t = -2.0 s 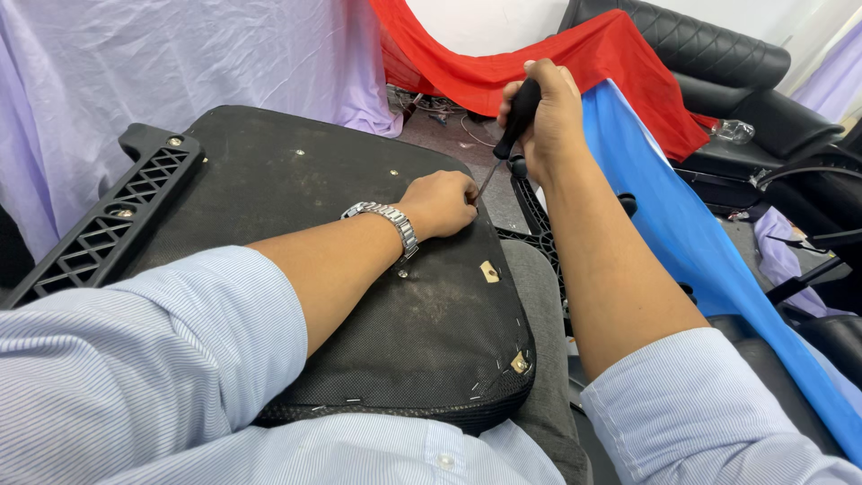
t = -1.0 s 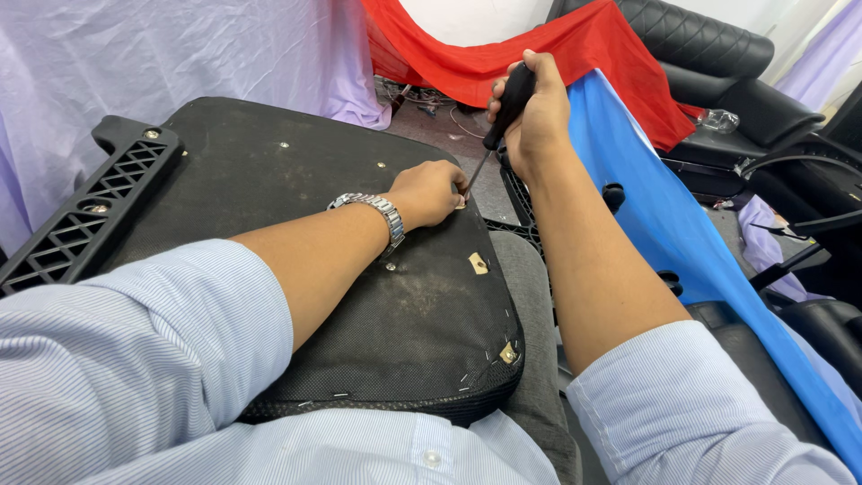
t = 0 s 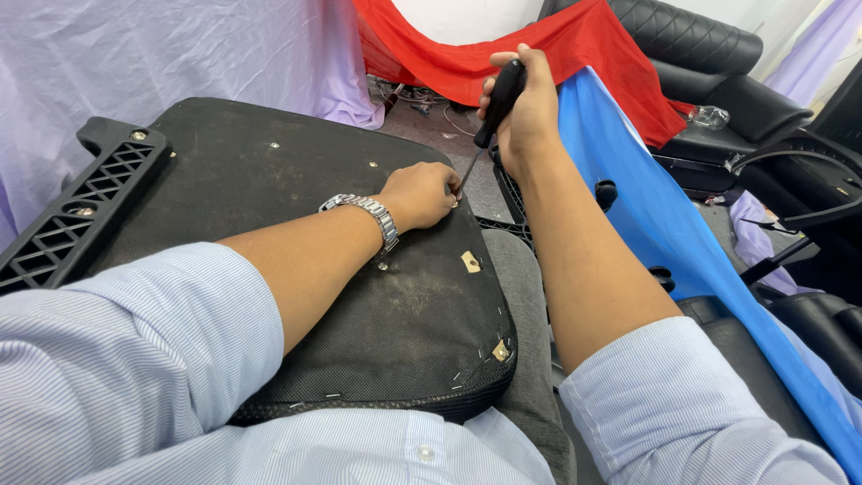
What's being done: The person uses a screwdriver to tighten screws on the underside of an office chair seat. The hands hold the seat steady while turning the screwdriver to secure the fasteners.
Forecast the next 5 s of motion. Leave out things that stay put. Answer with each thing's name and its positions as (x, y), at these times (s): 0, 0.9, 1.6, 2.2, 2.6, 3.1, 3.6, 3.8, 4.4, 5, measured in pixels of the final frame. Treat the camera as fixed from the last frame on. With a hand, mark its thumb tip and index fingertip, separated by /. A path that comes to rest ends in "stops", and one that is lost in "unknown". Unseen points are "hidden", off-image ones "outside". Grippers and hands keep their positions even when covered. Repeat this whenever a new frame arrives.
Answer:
right hand: (526, 52)/(498, 65) (536, 52)/(497, 66) (525, 48)/(496, 69) (508, 52)/(496, 69) (521, 50)/(497, 67) (518, 50)/(502, 67) (514, 47)/(492, 68) (503, 44)/(499, 62) (525, 51)/(507, 79) (521, 48)/(498, 77)

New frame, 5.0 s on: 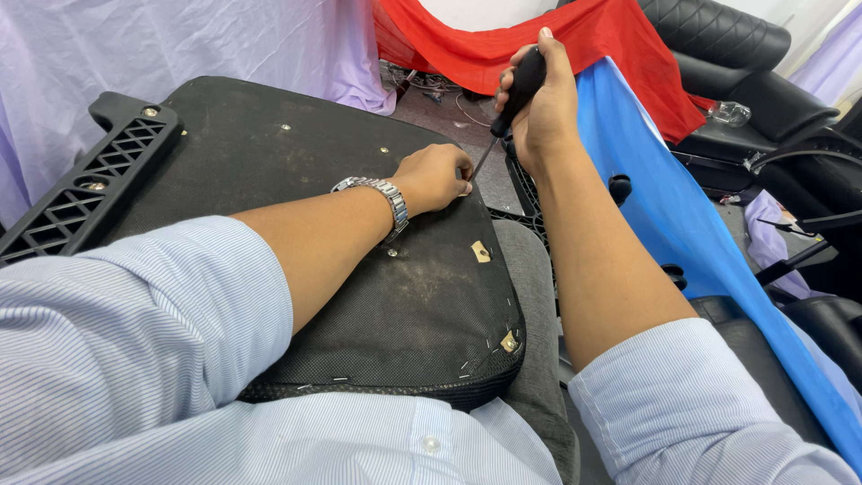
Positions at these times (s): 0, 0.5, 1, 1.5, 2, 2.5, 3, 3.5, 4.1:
right hand: (549, 33)/(521, 63) (559, 36)/(519, 61) (537, 35)/(521, 53) (557, 40)/(518, 54) (542, 40)/(533, 59) (548, 46)/(522, 55) (532, 39)/(532, 65) (550, 43)/(518, 53) (554, 50)/(543, 58)

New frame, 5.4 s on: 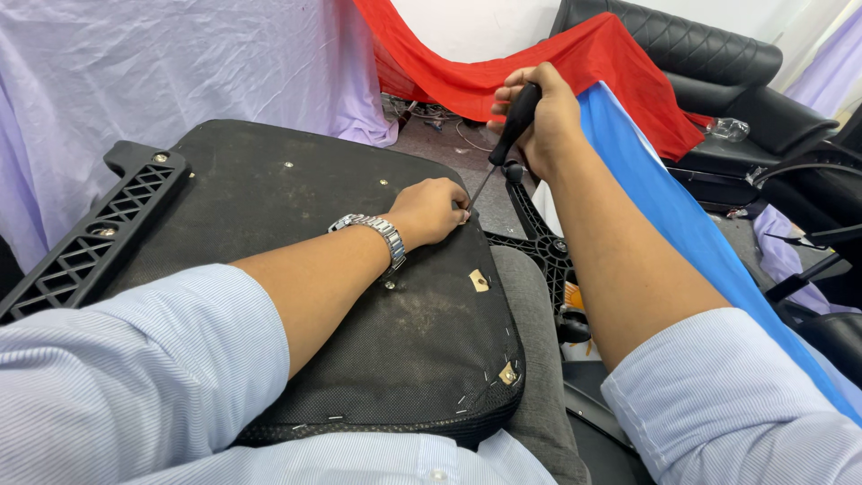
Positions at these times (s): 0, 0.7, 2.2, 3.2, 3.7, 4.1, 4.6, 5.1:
black-handled screwdriver: (506, 141) (491, 124) (496, 123) (496, 146) (496, 127) (491, 150) (502, 125) (499, 144)
left hand: (467, 214)/(465, 209) (475, 201)/(468, 198) stops
right hand: (530, 71)/(511, 79) (497, 34)/(488, 58) (513, 39)/(504, 59) (531, 43)/(518, 65) (503, 50)/(501, 67) (531, 45)/(520, 73) (518, 44)/(499, 47) (544, 38)/(536, 61)

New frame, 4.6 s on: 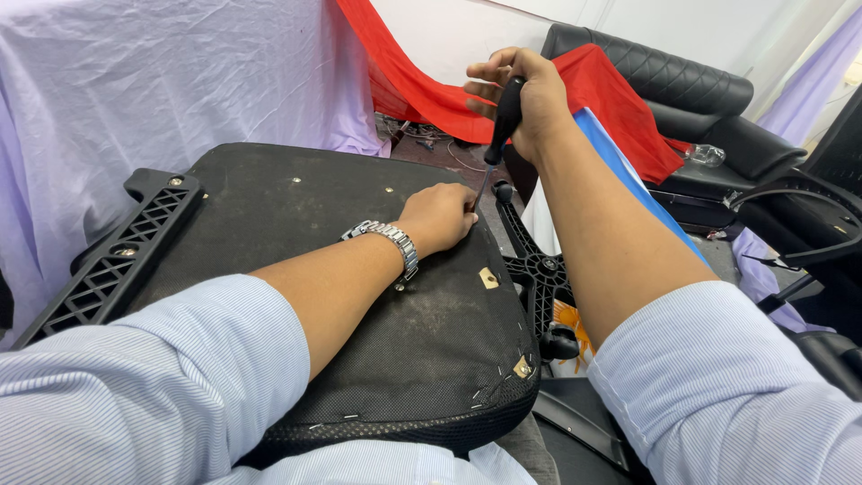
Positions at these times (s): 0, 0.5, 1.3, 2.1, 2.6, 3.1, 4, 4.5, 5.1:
black-handled screwdriver: (498, 141) (495, 160) (514, 145) (492, 143) (497, 144) (501, 145) (490, 160) (497, 141) (492, 144)
right hand: (513, 65)/(496, 68) (538, 60)/(531, 81) (539, 66)/(531, 80) (505, 61)/(492, 73) (514, 65)/(507, 74) (530, 66)/(522, 79) (521, 68)/(517, 90) (516, 63)/(501, 76) (501, 65)/(495, 80)

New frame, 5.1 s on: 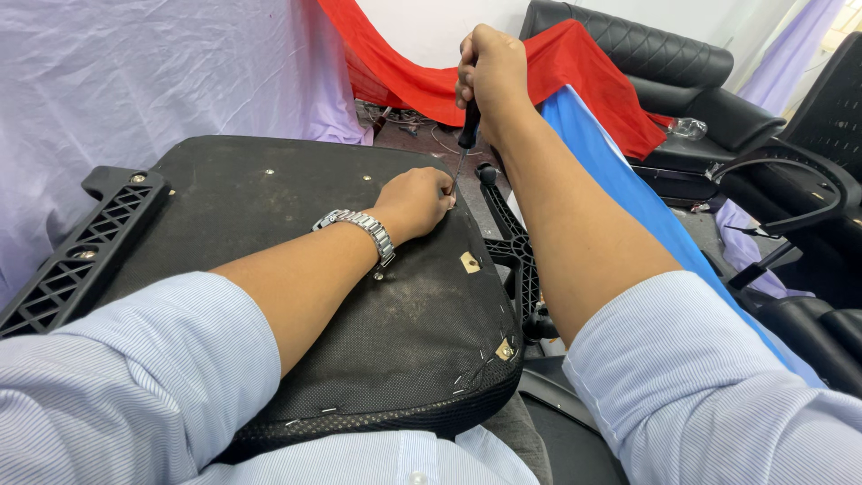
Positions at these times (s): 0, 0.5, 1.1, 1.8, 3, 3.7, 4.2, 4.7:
black-handled screwdriver: (470, 127) (459, 160) (466, 123) (471, 136) (473, 124) (465, 143) (471, 124) (468, 128)
right hand: (474, 43)/(470, 60) (500, 32)/(487, 63) (464, 41)/(450, 47) (501, 39)/(493, 51) (481, 35)/(470, 50) (498, 30)/(494, 58) (483, 45)/(469, 43) (480, 31)/(471, 73)

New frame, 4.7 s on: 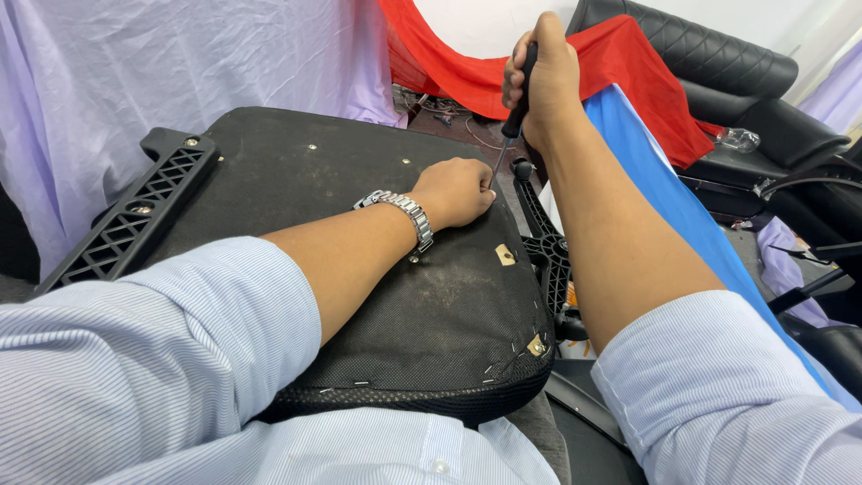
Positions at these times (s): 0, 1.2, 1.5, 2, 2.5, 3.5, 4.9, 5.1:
black-handled screwdriver: (516, 117) (516, 117) (523, 117) (509, 124) (536, 122) (520, 125) stops
right hand: (540, 16)/(526, 60) (537, 34)/(534, 46) (532, 36)/(532, 47) (538, 22)/(522, 60) (570, 30)/(563, 60) (550, 27)/(540, 57) (548, 36)/(544, 46) (560, 37)/(553, 46)

